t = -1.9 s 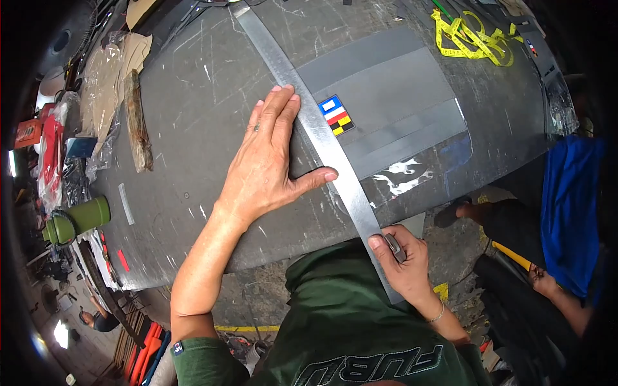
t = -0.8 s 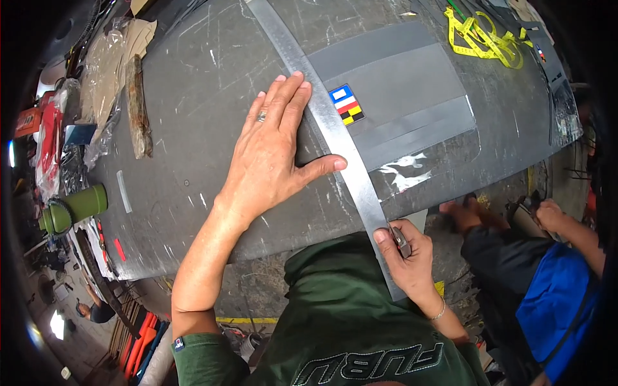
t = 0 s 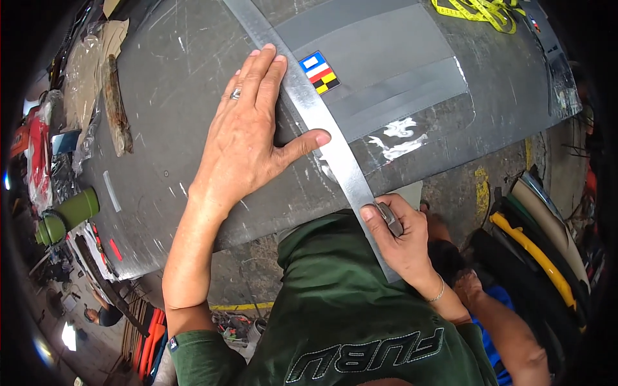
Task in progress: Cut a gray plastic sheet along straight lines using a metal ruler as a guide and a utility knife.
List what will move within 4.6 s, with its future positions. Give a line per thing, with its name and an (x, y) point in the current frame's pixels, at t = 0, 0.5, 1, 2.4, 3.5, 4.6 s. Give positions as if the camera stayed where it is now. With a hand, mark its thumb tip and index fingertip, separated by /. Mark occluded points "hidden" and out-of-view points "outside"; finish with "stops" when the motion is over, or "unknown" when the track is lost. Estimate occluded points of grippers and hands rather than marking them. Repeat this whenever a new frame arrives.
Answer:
left hand: (326, 141)/(275, 61) (327, 145)/(278, 61) (328, 141)/(277, 61) (317, 141)/(282, 64) (314, 137)/(286, 62) (324, 126)/(292, 65)

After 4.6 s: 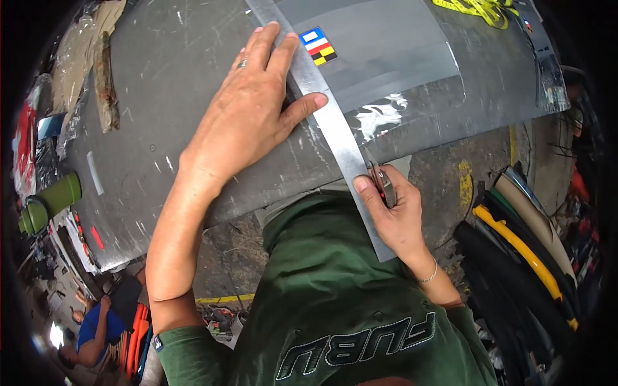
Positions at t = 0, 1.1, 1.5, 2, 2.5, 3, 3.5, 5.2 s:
long metal ruler: (319, 89) (326, 111) (327, 110) (327, 114) (328, 113) (329, 116) (328, 112) (331, 119)
dark utility knife: (383, 185) (364, 140) (365, 138) (362, 134) (361, 131) (389, 140) (524, 101) (331, 60)
left hand: (319, 99)/(290, 40) (318, 102)/(294, 45) (320, 95)/(293, 41) (317, 100)/(288, 47) (318, 96)/(288, 45) (318, 100)/(285, 54) (313, 103)/(279, 39) (324, 107)/(286, 23)
right hand: (357, 182)/(362, 176) (381, 176)/(371, 120) (383, 174)/(367, 117) (386, 175)/(367, 115) (393, 179)/(365, 117) (403, 167)/(388, 109) (549, 163)/(491, 69) outside/(285, 9)

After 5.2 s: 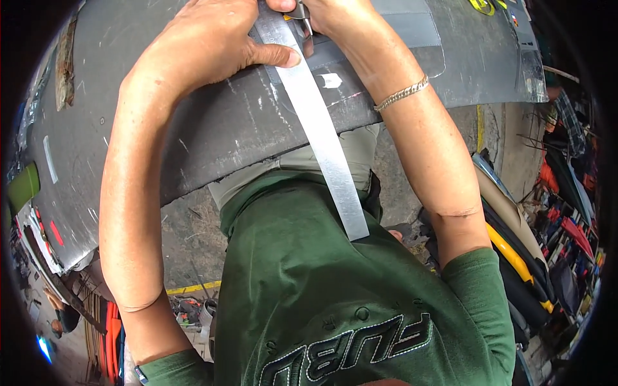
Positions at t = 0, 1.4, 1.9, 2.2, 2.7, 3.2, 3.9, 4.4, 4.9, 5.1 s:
long metal ruler: (296, 79) (293, 74) (275, 67) (286, 68) (309, 51) (399, 45) (399, 38) (421, 39) (301, 45) (296, 48)
dark utility knife: (302, 19) (301, 30) (489, 99) (436, 149) (349, 143) (452, 142) (443, 143) (447, 180) (360, 179) (346, 180)
gray plastic sheet with flag patch: (391, 17) (391, 17) (391, 17) (391, 17) (372, 8) (266, 35) (269, 41) (321, 40) (355, 37) (355, 37)
left hand: (290, 65)/outside (281, 64)/outside (272, 59)/outside (282, 65)/outside (253, 34)/outside (213, 85)/(215, 36) (215, 86)/(206, 46) (250, 50)/outside (275, 33)/outside (277, 48)/outside
right hand: outside outside (519, 119)/(502, 88) (438, 184)/(435, 151) (334, 167)/(351, 159) (443, 146)/(448, 140) (432, 150)/(431, 145) (424, 171)/(434, 153) (339, 182)/(360, 139) (336, 188)/(352, 136)

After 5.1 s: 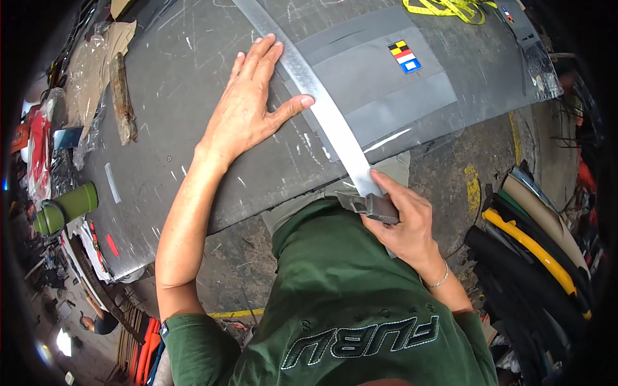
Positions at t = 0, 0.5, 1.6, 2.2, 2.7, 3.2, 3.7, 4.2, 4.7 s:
long metal ruler: (321, 101) (313, 110) (315, 112) (316, 113) (314, 109) stops
dark utility knife: (374, 207) (359, 200) (356, 191) (354, 193) stops
left hand: (307, 102)/(279, 43) (300, 108)/(275, 46) (307, 111)/(273, 49) (307, 110)/(274, 47) (309, 112)/(274, 48) (309, 113)/(275, 48) (265, 72)/(266, 41) (305, 107)/(275, 50) unknown
right hand: (368, 214)/(374, 169) (349, 212)/(361, 170) (352, 205)/(356, 160) stops

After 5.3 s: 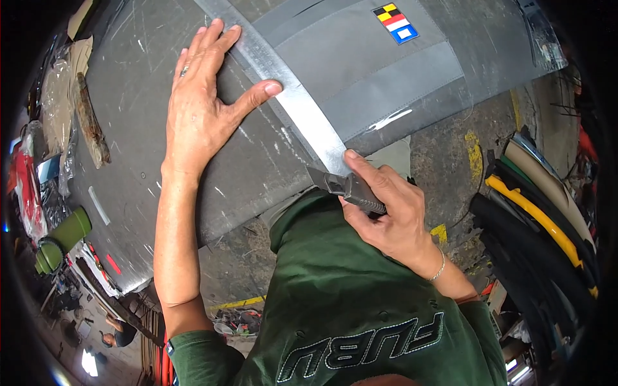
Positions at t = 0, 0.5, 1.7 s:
dark utility knife: (351, 189) (356, 189) (365, 189)
left hand: (279, 94)/(239, 32) (281, 94)/(237, 32) (285, 94)/(261, 45)

